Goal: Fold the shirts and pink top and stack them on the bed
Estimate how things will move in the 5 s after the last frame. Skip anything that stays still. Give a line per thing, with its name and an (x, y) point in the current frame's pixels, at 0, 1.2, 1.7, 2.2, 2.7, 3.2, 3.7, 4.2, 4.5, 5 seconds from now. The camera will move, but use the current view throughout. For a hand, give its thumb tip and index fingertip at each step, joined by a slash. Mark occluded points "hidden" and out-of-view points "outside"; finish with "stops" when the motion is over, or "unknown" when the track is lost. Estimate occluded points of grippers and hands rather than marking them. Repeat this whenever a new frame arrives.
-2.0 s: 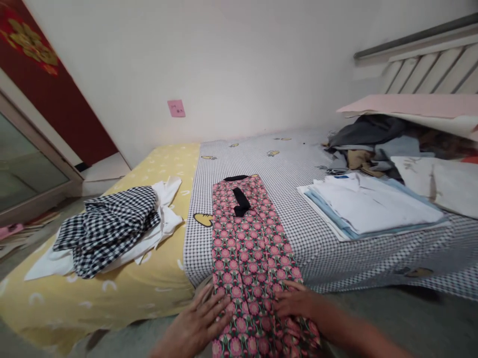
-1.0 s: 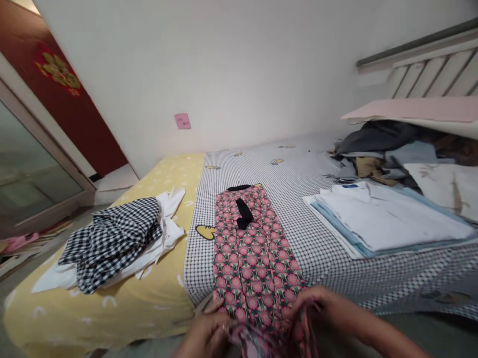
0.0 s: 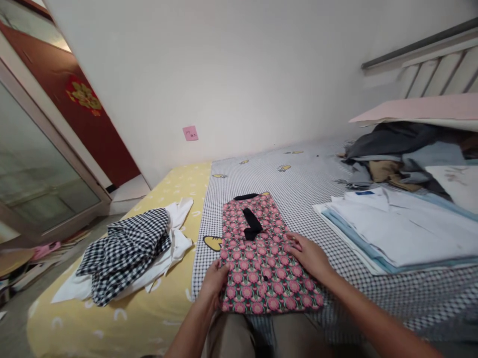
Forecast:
pink floral top with black collar: (261, 255) (260, 255) (257, 256) (258, 243) (259, 275) (252, 254) stops
left hand: (232, 262)/(230, 259) (222, 260)/(228, 248) (208, 292)/(228, 277) (220, 276)/(231, 261) (210, 289)/(219, 296) (217, 232)/(224, 233) (221, 233)/(223, 231) (217, 269)/(209, 260) (210, 246)/(212, 230) (232, 236)/(228, 227)
right hand: (285, 245)/(282, 235) (293, 246)/(285, 227) (323, 288)/(295, 268) (300, 270)/(285, 262) (308, 286)/(305, 291) (267, 229)/(270, 221) (264, 220)/(261, 205) (254, 233)/(254, 223) (253, 233)/(252, 222) (269, 218)/(265, 216)

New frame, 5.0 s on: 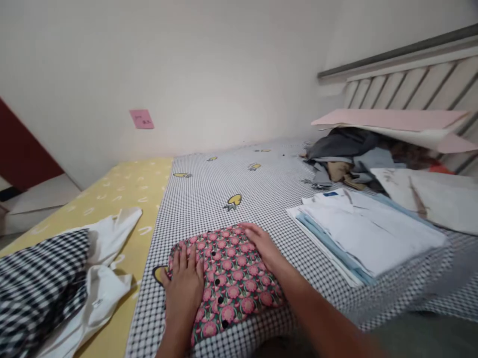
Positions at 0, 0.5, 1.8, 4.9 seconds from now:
left hand: (197, 261)/(192, 246) (196, 260)/(191, 246) (196, 262)/(193, 246) outside
right hand: (244, 231)/(238, 227) (264, 255)/(259, 249) (231, 235)/(227, 218) (320, 281)/(319, 262)

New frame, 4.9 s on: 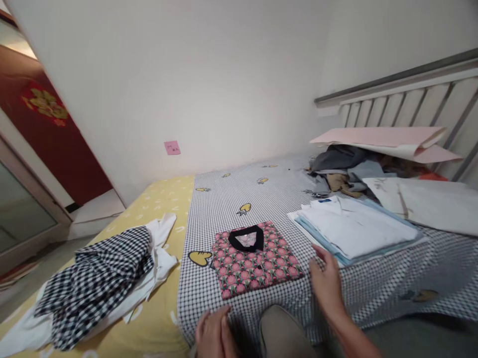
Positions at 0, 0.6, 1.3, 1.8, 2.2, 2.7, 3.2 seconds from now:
left hand: (225, 311)/(234, 292) (246, 267)/(238, 251) (231, 247)/(232, 236) (244, 256)/(243, 251) (247, 256)/(243, 256) (227, 230)/(225, 220) (244, 249)/(238, 237)
right hand: (305, 258)/(307, 248) (261, 253)/(257, 240) (252, 248)/(253, 233) (253, 246)/(252, 234) (252, 248)/(251, 235) (254, 245)/(254, 231) (253, 247)/(254, 235)

